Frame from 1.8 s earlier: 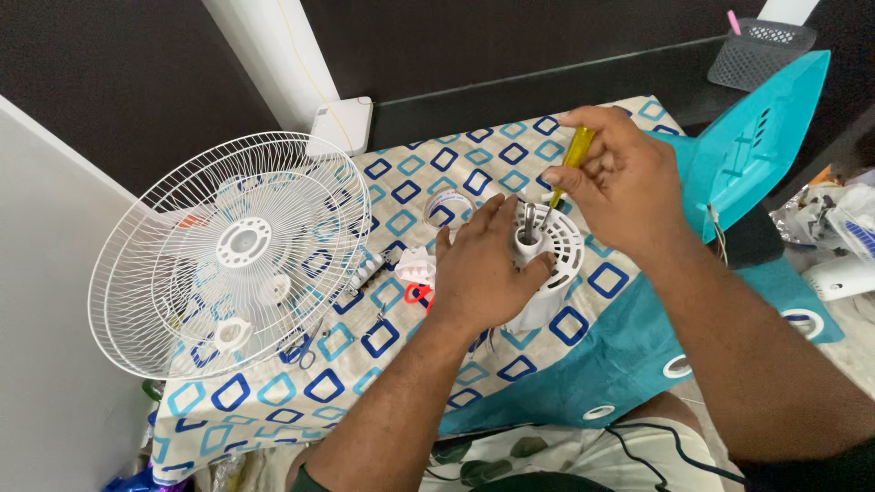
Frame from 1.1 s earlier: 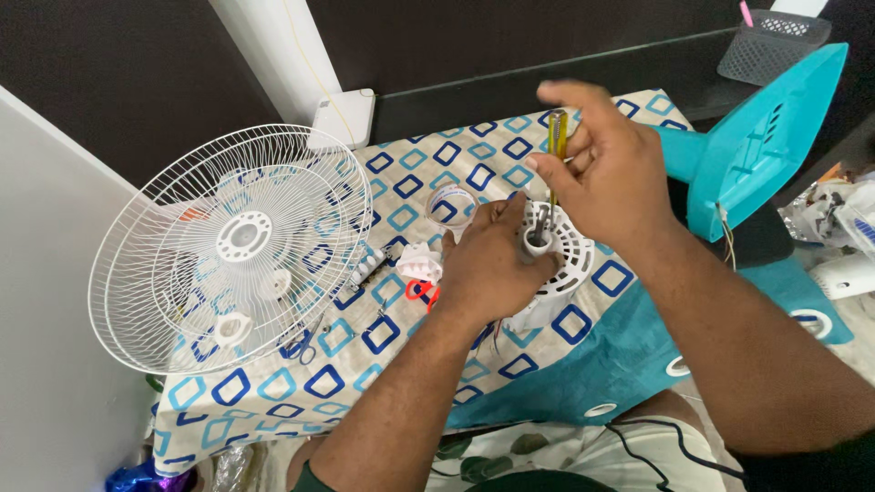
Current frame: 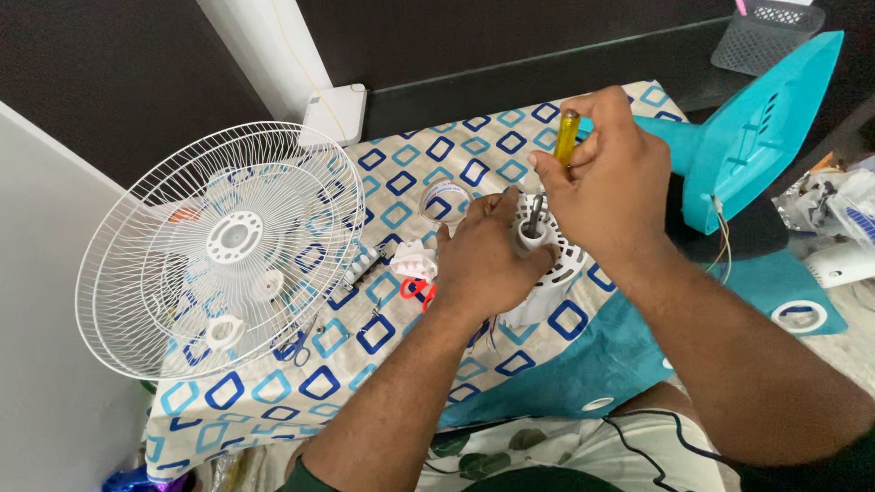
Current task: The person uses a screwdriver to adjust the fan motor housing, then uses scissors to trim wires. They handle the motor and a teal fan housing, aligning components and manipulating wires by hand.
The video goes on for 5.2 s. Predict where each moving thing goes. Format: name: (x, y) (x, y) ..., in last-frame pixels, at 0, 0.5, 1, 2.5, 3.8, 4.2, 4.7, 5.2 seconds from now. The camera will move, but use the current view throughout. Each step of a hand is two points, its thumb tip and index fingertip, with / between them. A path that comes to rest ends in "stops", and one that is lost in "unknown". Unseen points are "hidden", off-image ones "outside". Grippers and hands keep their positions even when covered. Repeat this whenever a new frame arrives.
yellow-handled screwdriver: (562, 153) (601, 177) (539, 229) (516, 216) (549, 163) (539, 168) (509, 174) (501, 177)
white fan motor housing: (551, 262) (537, 265) (521, 263) (521, 266) (534, 266) stops
left hand: (553, 259)/(506, 190) (522, 294)/(493, 204) (516, 289)/(486, 199) (513, 288)/(487, 200) (518, 299)/(483, 203) stops
right hand: (533, 160)/(570, 115) (590, 175)/(629, 135) (531, 236)/(546, 189) (507, 225)/(499, 183) (538, 170)/(550, 116) (525, 174)/(531, 122) (503, 179)/(494, 136) (493, 185)/(488, 141)

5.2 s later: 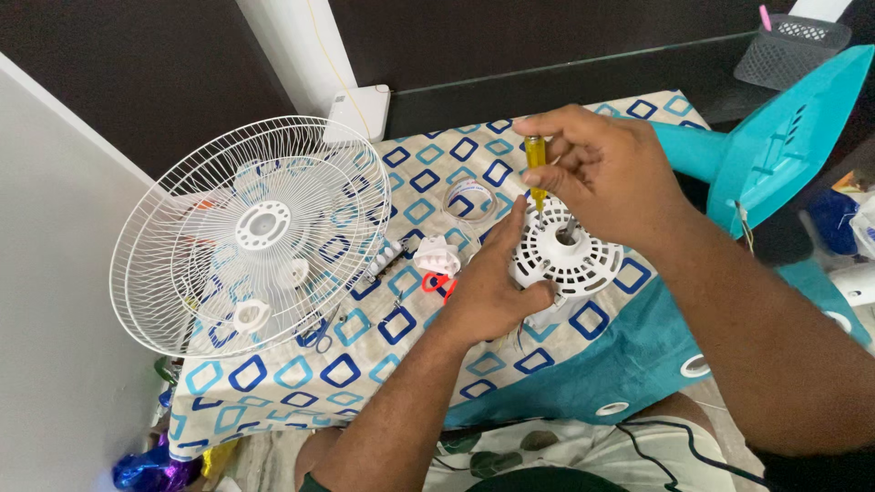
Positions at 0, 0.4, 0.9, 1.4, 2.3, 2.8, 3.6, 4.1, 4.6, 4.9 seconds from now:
yellow-handled screwdriver: (537, 169) (560, 167) (560, 160) (624, 164) (612, 163) (599, 156) (645, 160) (629, 184) (611, 189) (618, 189)
right hand: (529, 177)/(527, 133) (541, 160)/(572, 140) (540, 157)/(577, 143) (623, 148)/(650, 122) (608, 148)/(620, 120) (584, 159)/(609, 117) (626, 172)/(684, 118) (606, 199)/(659, 141) (596, 203)/(625, 140) (587, 205)/(636, 149)

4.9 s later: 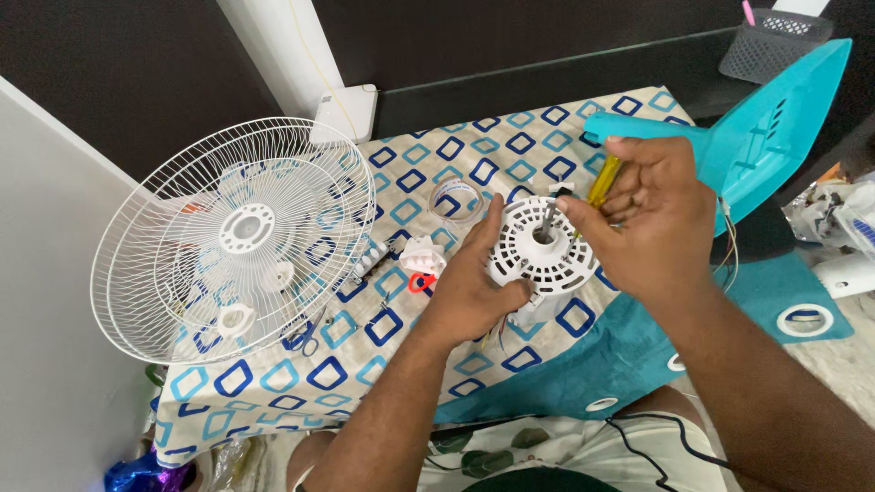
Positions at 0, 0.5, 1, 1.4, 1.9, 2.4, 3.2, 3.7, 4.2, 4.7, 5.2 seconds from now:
yellow-handled screwdriver: (600, 186) (615, 195) (591, 194) (590, 189) (593, 195) (699, 200) hidden hidden hidden (572, 290) (610, 281)
white fan motor housing: (543, 256) (540, 255) (545, 257) (545, 257) (543, 256) (540, 257) (576, 259) (581, 251) (554, 254) (499, 248) (499, 251)
left hand: (525, 291)/(495, 195) (521, 288)/(491, 195) (529, 289)/(497, 193) (526, 291)/(495, 195) (527, 289)/(497, 194) (501, 259)/(483, 194) (548, 272)/(531, 227) (579, 307)/(544, 225) (570, 301)/(504, 242) (515, 294)/(440, 249) (515, 312)/(445, 249)
right hand: (570, 203)/(617, 146) (582, 208)/(636, 152) (575, 204)/(590, 150) (593, 201)/(591, 144) (578, 213)/(598, 150) (676, 180)/(724, 144) (629, 256)/(609, 255) (613, 270)/(599, 270) (598, 266)/(584, 274) (547, 302)/(545, 271) (612, 256)/(617, 225)

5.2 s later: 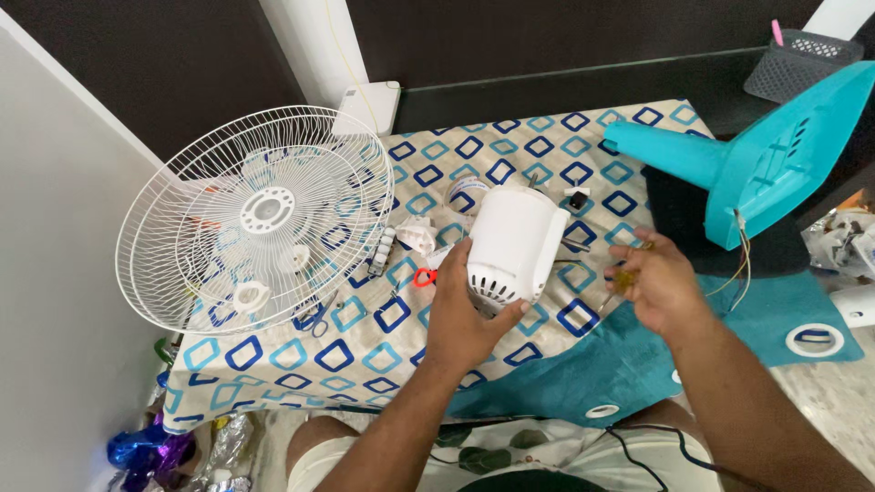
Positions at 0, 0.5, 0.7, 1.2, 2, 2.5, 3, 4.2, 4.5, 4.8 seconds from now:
yellow-handled screwdriver: (622, 283) (618, 245) (621, 234) stops
left hand: (526, 305)/(463, 239) (481, 317)/(452, 268) (446, 302)/(439, 269) (530, 303)/(464, 245) (493, 268)/(465, 249) (487, 263)/(462, 247) stops
right hand: (626, 260)/(633, 230) (612, 244)/(615, 229) (586, 286)/(580, 264) (562, 303)/(563, 271) (589, 277)/(586, 274) (574, 284)/(584, 255) (598, 260)/(592, 266) (581, 262)/(565, 273) (582, 267)/(575, 269) (593, 271)/(588, 272)

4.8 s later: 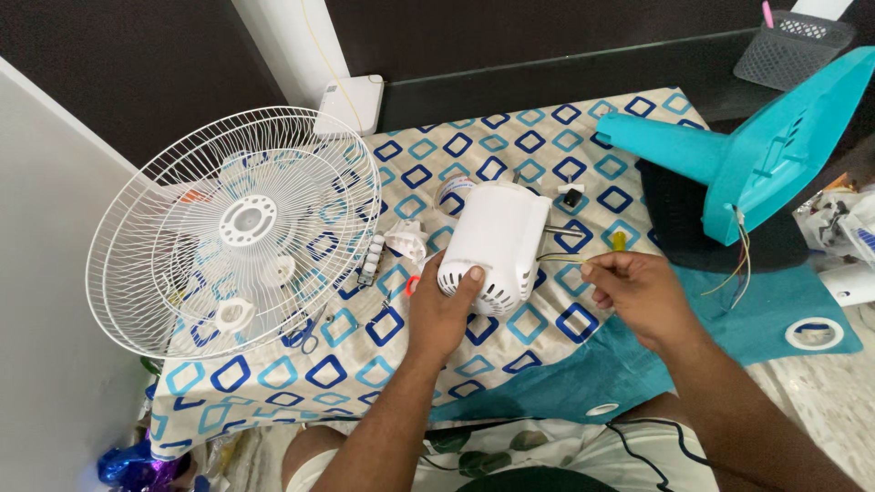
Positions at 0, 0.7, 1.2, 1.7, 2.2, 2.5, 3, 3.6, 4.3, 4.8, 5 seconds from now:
white fan motor housing: (494, 246) (493, 245) (493, 245) (497, 246) (498, 246) (498, 248) (502, 248) (523, 255) stops
red-handled scissors: (413, 286) (413, 286) (413, 286) (413, 286) (413, 286) (413, 286) (413, 286) (413, 286) (431, 299) (501, 369) (598, 378)
left hand: (479, 268)/(453, 252) (478, 268)/(453, 252) (479, 268)/(452, 253) (486, 274)/(454, 247) (484, 272)/(453, 249) (487, 275)/(451, 250) (494, 278)/(451, 248) (435, 303)/(427, 281) (427, 319)/(420, 307) (481, 384)/(475, 362) (563, 401)/(565, 371)
right hand: (587, 270)/(582, 272) (569, 272)/(570, 254) (570, 270)/(577, 253) (589, 284)/(610, 265) (591, 275)/(594, 269) (599, 285)/(601, 280) (634, 281)/(636, 283) (600, 317)/(601, 313) (595, 345)/(600, 338) (588, 371)/(577, 360) (584, 378)/(573, 358)

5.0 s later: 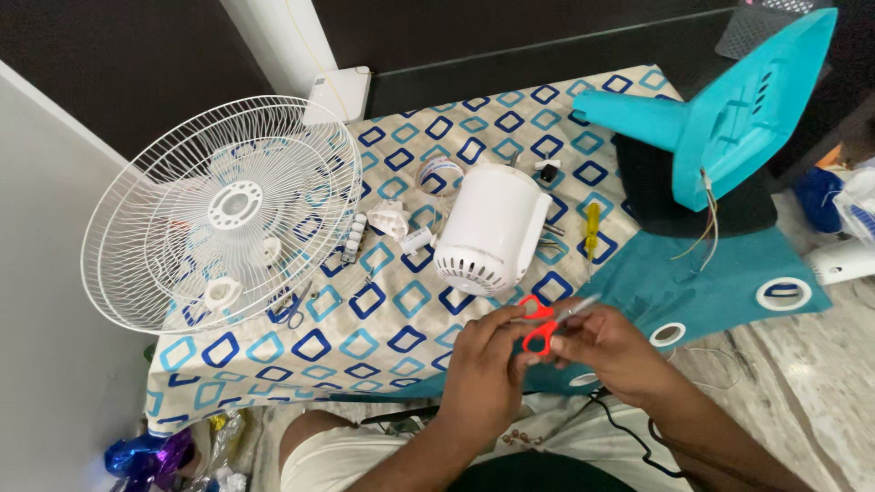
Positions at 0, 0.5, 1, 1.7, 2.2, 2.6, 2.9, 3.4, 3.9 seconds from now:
white fan motor housing: (491, 230) (491, 230) (491, 230) (463, 187) (455, 196) (451, 197) stops
red-handled scissors: (547, 323) (598, 290) (619, 273) (600, 277) (569, 247) (559, 243) (559, 242) (560, 243) (578, 245)
left hand: (529, 359)/(530, 330) (570, 330)/(568, 313) (564, 219)/(558, 215) (533, 222)/(533, 217) (542, 217)/(533, 217) stops
right hand: (553, 340)/(544, 322) (581, 318)/(583, 291) (606, 293)/(598, 279) (592, 294)/(576, 289) (566, 269)/(559, 258) (559, 266)/(551, 254) (559, 265)/(551, 253) (561, 266)/(551, 253) (568, 267)/(564, 257)

